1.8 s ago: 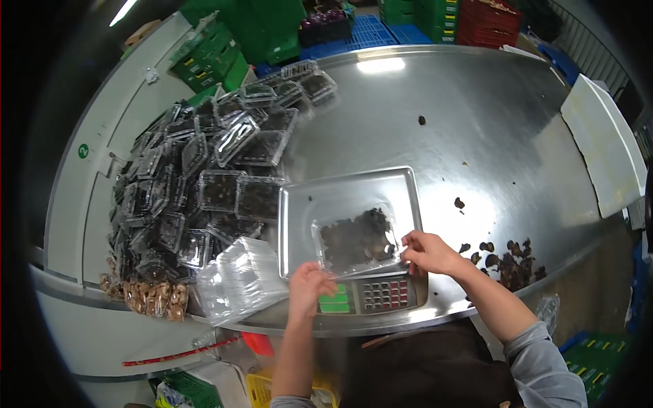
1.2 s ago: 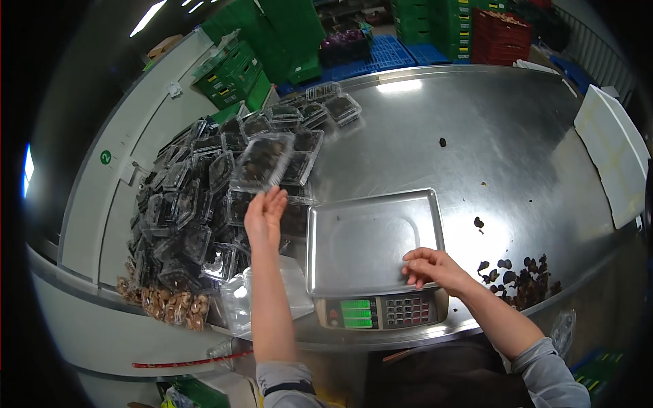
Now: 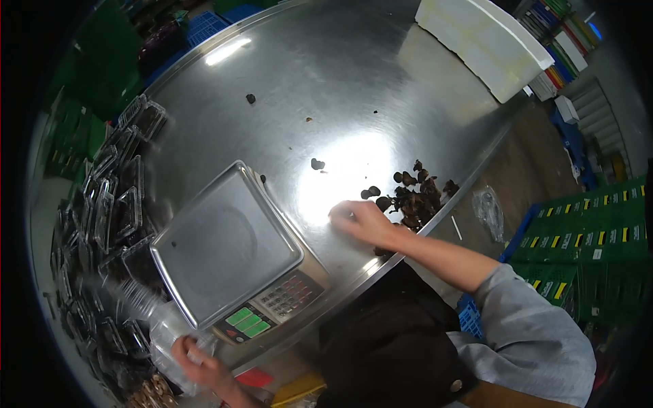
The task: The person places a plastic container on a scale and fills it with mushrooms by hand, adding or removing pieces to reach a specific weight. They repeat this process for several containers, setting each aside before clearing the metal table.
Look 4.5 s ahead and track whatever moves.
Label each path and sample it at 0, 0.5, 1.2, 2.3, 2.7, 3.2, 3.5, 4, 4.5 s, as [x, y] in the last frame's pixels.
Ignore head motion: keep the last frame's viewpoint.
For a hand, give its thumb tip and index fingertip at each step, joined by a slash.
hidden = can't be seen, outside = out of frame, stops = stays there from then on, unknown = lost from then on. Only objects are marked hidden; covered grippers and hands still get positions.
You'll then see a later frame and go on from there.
open clear plastic clamshell container: [166, 328] [218, 248] [210, 243] stops
large handful of dark mushrooms: [416, 204] [416, 204] [416, 204] [419, 204] [400, 223] [354, 223] [222, 278] [229, 264] [229, 264]
small handful of dark mushrooms: hidden hidden hidden hidden hidden hidden [380, 206] [380, 206] [393, 194]
left hand: [186, 343]/[182, 336] [299, 288]/[287, 268] [291, 187]/[304, 185] [374, 251]/[366, 239] [406, 243]/[383, 218] [367, 237]/[335, 215] [239, 289]/[211, 268] [233, 302]/[213, 284] [352, 235]/[341, 220]
right hand: [332, 224]/[329, 215] [267, 184]/[267, 173] [308, 167]/[299, 164] [444, 198]/[439, 175] [415, 233]/[405, 199] [367, 234]/[346, 206] [241, 289]/[216, 264] [300, 258]/[280, 235] [386, 209]/[377, 196]

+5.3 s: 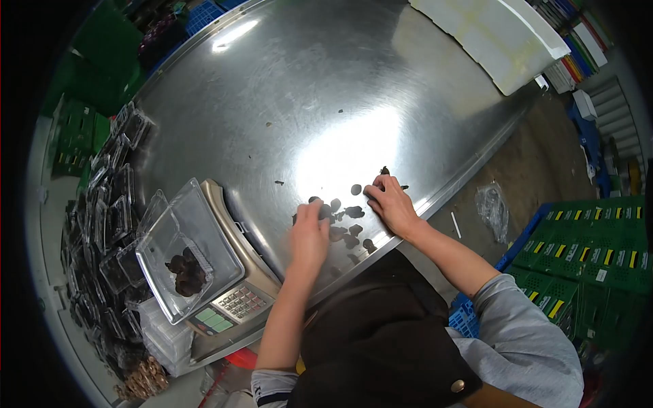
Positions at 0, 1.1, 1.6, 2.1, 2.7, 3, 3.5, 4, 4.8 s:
small handful of dark mushrooms: [322, 212] [170, 284] hidden hidden hidden hidden hidden hidden hidden
few dark mushroom pieces: hidden hidden [337, 230] [359, 224] [313, 268] [304, 263] [296, 220] [287, 274] [302, 295]
left hand: [325, 219]/[320, 209] [159, 275]/[160, 270] [292, 251]/[286, 240] [320, 247]/[318, 241] [308, 252]/[317, 250] [298, 237]/[302, 252] [297, 218]/[291, 213] [276, 258]/[282, 257] [302, 277]/[306, 273]
right hand: [373, 203]/[369, 190] [187, 293]/[172, 278] [324, 201]/[323, 193] [358, 233]/[355, 220] [326, 269]/[315, 255] [353, 200]/[352, 189] [328, 207]/[325, 206] [318, 229]/[314, 222] [367, 227]/[377, 231]

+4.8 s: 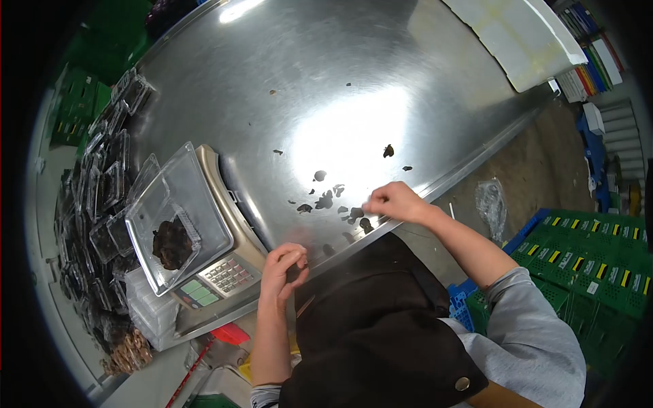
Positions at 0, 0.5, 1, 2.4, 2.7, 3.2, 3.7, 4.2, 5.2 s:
left hand: [293, 252]/[298, 248] [330, 247]/[321, 248] [306, 244]/[304, 250] [138, 310]/[139, 300] [150, 292]/[147, 287] [156, 273]/[152, 270] [309, 217]/[286, 194] [294, 145]/[271, 125] [346, 163]/[341, 139]
right hand: [366, 206]/[376, 211] [356, 215]/[365, 204] [361, 201]/[362, 207] [269, 169]/[263, 159] [302, 155]/[299, 144] [289, 178]/[289, 176] [385, 151]/[394, 130] [365, 99]/[361, 81] [381, 157]/[382, 138]

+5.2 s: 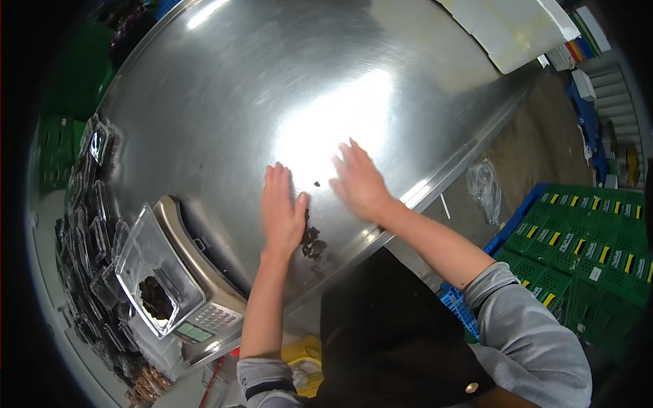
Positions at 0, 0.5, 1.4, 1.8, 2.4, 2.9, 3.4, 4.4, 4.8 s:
bunch of dark mushroom scraps: [312, 244] [322, 246] [313, 260] [320, 261] [301, 263] [282, 298] [263, 332] [277, 315] [266, 326]
left hand: [300, 200]/[290, 175] [318, 236]/[302, 211] [295, 255]/[287, 233] [282, 295]/[262, 278] [303, 273]/[295, 260] [261, 272]/[270, 275] [251, 314]/[258, 325] [257, 294]/[266, 294] [253, 313]/[262, 317]
right hand: [339, 185]/[337, 163] [327, 223]/[317, 202] [307, 239]/[299, 232] [360, 236]/[347, 222] [307, 267]/[303, 260] [279, 308]/[263, 298] [300, 274]/[292, 268] [277, 325]/[260, 321] [295, 262]/[283, 260]

